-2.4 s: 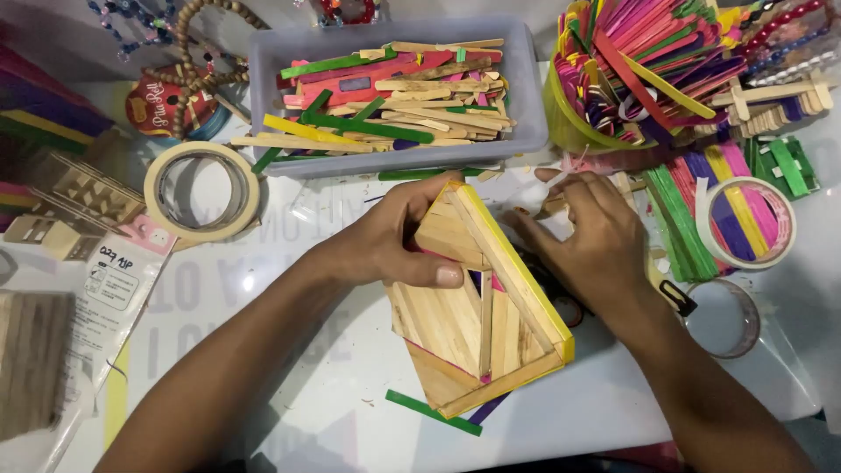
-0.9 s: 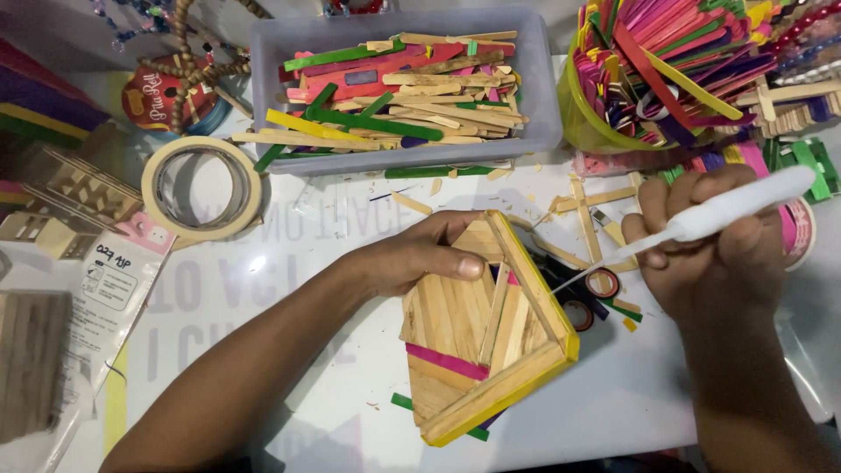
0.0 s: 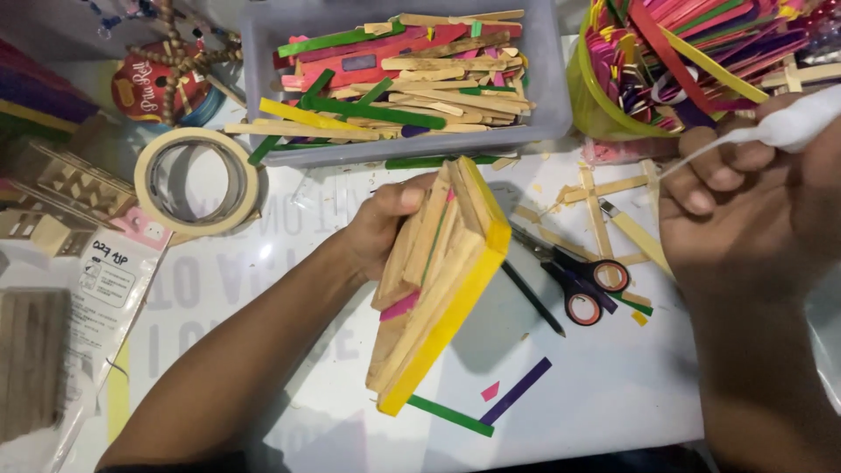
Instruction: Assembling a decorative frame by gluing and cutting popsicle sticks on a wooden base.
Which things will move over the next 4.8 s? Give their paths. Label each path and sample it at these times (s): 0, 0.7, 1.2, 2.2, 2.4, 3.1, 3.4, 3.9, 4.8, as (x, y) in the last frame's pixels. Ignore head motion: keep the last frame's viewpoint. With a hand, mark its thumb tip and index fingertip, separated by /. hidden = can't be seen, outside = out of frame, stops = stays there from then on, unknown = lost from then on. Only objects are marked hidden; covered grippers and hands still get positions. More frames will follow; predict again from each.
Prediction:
square popsicle-stick frame with yellow edge: (436, 282) (492, 299) (491, 292) (483, 281) stops
white glue bottle with long nozzle: (802, 121) (782, 179) (722, 173) (734, 178) (734, 179) (734, 179) (733, 179) (732, 178) (728, 172)
left hand: (420, 199)/(473, 213) (485, 270)/(506, 229) (480, 258)/(506, 214) (475, 247)/(499, 206) stops
right hand: (816, 117)/(778, 122) (834, 187)/(729, 190) (733, 184)/(683, 184) (715, 194)/(685, 215) (715, 191)/(686, 221) (710, 192)/(684, 250) (715, 191)/(685, 231) (714, 183)/(682, 248) (716, 179)/(679, 219)

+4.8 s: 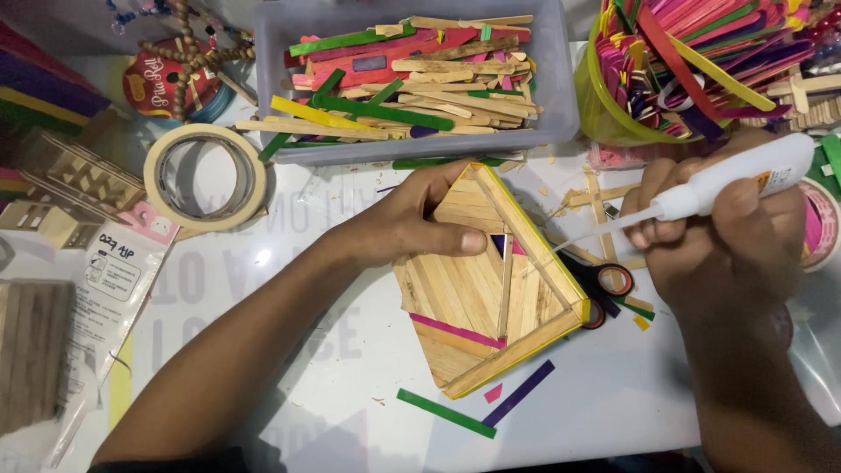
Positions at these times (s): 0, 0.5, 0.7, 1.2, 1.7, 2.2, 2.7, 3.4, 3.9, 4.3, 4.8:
white glue bottle with long nozzle: (732, 177) (733, 193) (737, 195) (751, 219) (752, 225) stops
right hand: (721, 184)/(683, 223) (701, 197)/(676, 243) (715, 205)/(682, 254) (738, 236)/(719, 211) (739, 238)/(720, 213) (740, 237)/(718, 213) (739, 229)/(722, 213) (742, 235)/(720, 211) (719, 224)/(714, 210) (748, 235)/(725, 210) (741, 238)/(716, 220)

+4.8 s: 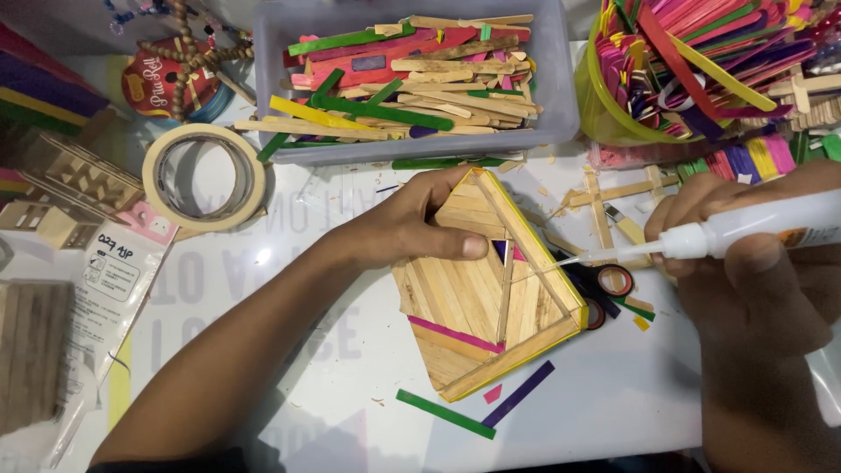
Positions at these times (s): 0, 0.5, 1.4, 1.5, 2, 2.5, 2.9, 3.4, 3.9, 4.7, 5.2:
square popsicle-stick frame with yellow edge: (488, 285) (491, 284) (518, 264) (519, 266) (528, 261) (532, 261) (536, 259) (542, 258) (547, 253) (548, 237) (539, 217)
white glue bottle with long nozzle: (757, 227) (761, 219) (646, 191) (620, 204) (613, 207) (619, 207) (625, 209) (627, 216) (645, 216) (653, 225) (694, 212)
left hand: (481, 250)/(506, 210) (483, 251)/(509, 208) (531, 254)/(517, 209) (541, 261)/(511, 216) (549, 264)/(487, 224) (549, 266)/(488, 225) (548, 263)/(494, 222) (542, 264)/(498, 223) (567, 267)/(593, 201) (549, 264)/(530, 262) (527, 231)/(517, 225)
right hand: (744, 240)/(719, 222) (754, 230)/(729, 224) (622, 204)/(608, 195) (578, 250)/(584, 202) (564, 263)/(575, 219) (570, 264)/(583, 220) (566, 273)/(590, 220) (559, 275)/(587, 226) (581, 273)/(620, 216) (572, 274)/(618, 230) (595, 257)/(668, 220)

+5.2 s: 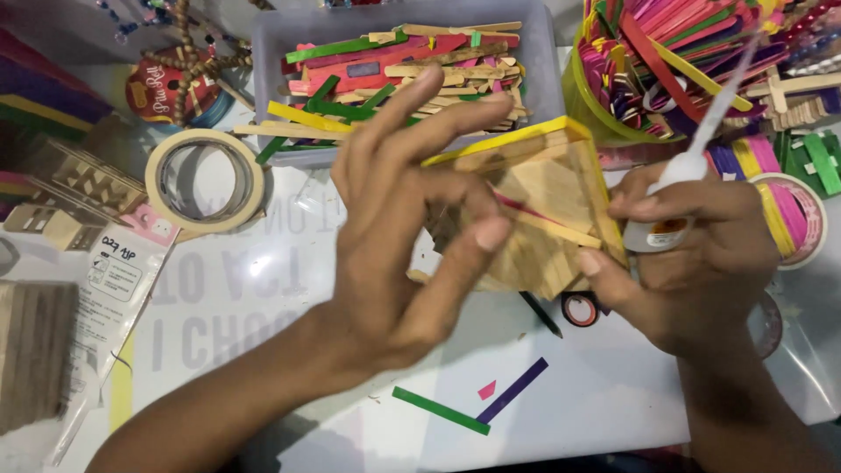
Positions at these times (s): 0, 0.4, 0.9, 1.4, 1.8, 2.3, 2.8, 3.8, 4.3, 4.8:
square popsicle-stick frame with yellow edge: (523, 213) (527, 202) (528, 209) (451, 186) (440, 207) (449, 230) (460, 235) (462, 240) (463, 240) (439, 220)
white glue bottle with long nozzle: (668, 205) (667, 204) (671, 216) (724, 200) (767, 210) (760, 214) (755, 233) (732, 249) (732, 249) (772, 224)
left hand: (498, 219)/(492, 215) (543, 252)/(495, 117) (547, 262)/(479, 134) (461, 233)/(421, 112) (449, 240)/(442, 134) (447, 259)/(455, 157) (455, 256)/(464, 162) (457, 260)/(469, 171) (461, 262)/(469, 173) (450, 228)/(445, 143)
right hand: (577, 251)/(643, 213) (588, 243)/(623, 277) (593, 243)/(666, 219) (697, 223)/(752, 180) (737, 240)/(740, 166) (759, 251)/(719, 240) (757, 250)/(735, 207) (722, 254)/(716, 232) (719, 253)/(712, 223) (748, 247)/(732, 246)

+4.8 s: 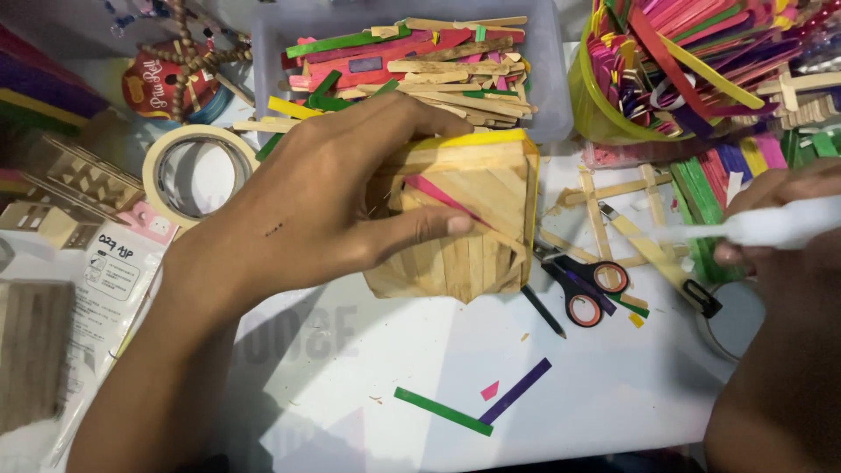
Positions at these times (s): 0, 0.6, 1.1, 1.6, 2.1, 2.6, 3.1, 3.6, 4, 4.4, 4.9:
square popsicle-stick frame with yellow edge: (449, 217) (501, 247) (533, 235) (536, 233) (533, 227) (429, 240) (425, 280) (430, 286) stops
white glue bottle with long nozzle: (786, 223) (667, 208) (706, 196) (721, 187) (721, 184) (677, 173) (571, 195) (562, 181) stops
short cut plain stick piece: hidden hidden hidden hidden hidden (531, 216) (531, 216) (531, 216) (547, 199) (535, 212) (514, 235)
left hand: (463, 226)/(457, 138) (516, 257)/(514, 175) (457, 162)/(476, 150) (450, 159)/(448, 157) (443, 131)/(481, 122) (389, 165)/(391, 158) (378, 222)/(386, 210) (506, 224)/(513, 206) (511, 190)/(515, 200) (509, 206)/(532, 190) (507, 244)/(503, 242)
right hand: (761, 247)/(743, 245) (596, 237)/(634, 221) (616, 206)/(670, 204) (632, 195)/(686, 199) (631, 180)/(679, 196) (660, 186)/(633, 185) (549, 208)/(562, 188) (551, 192)/(605, 206) (589, 206)/(600, 167) (593, 249)/(586, 232) (585, 281)/(577, 254)

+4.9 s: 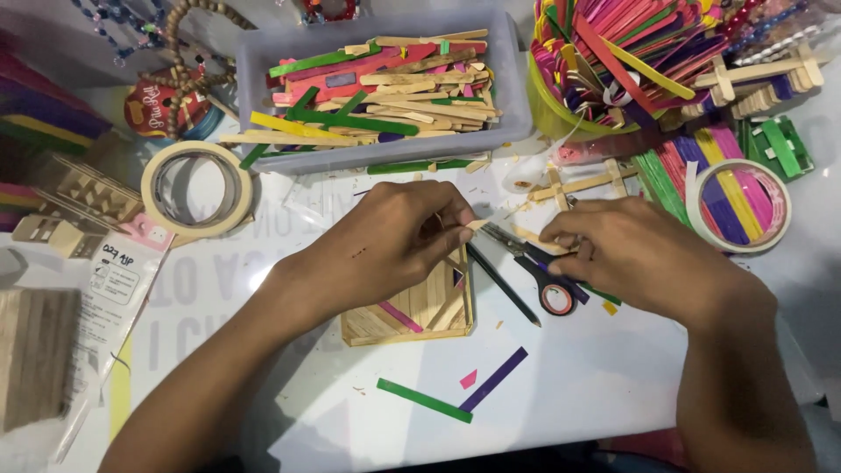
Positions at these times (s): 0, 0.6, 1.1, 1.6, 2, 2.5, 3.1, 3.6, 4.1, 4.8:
square popsicle-stick frame with yellow edge: (407, 282) (407, 282) (407, 282) (396, 293) (400, 314) (402, 336) (402, 340) stops
short cut plain stick piece: (476, 226) (483, 234) (483, 256) (468, 272) (446, 275) (446, 281) (448, 288) (446, 289) (443, 288) (438, 284)
left hand: (468, 234)/(466, 233) (485, 238)/(479, 238) (429, 207)/(431, 222) (408, 282)/(401, 253) (408, 278)/(382, 254) (403, 263)/(398, 288) (422, 272)/(444, 290) (415, 270)/(439, 287) (417, 297)/(423, 291) (408, 293)/(424, 286)
right hand: (555, 271)/(549, 247) (489, 251)/(501, 231) (494, 279)/(494, 267) (477, 293)/(477, 275) (457, 288)/(462, 277) (456, 292)/(460, 279) (454, 301)/(460, 293) (459, 299)/(444, 284) (454, 300)/(439, 285) (455, 296)/(449, 281)

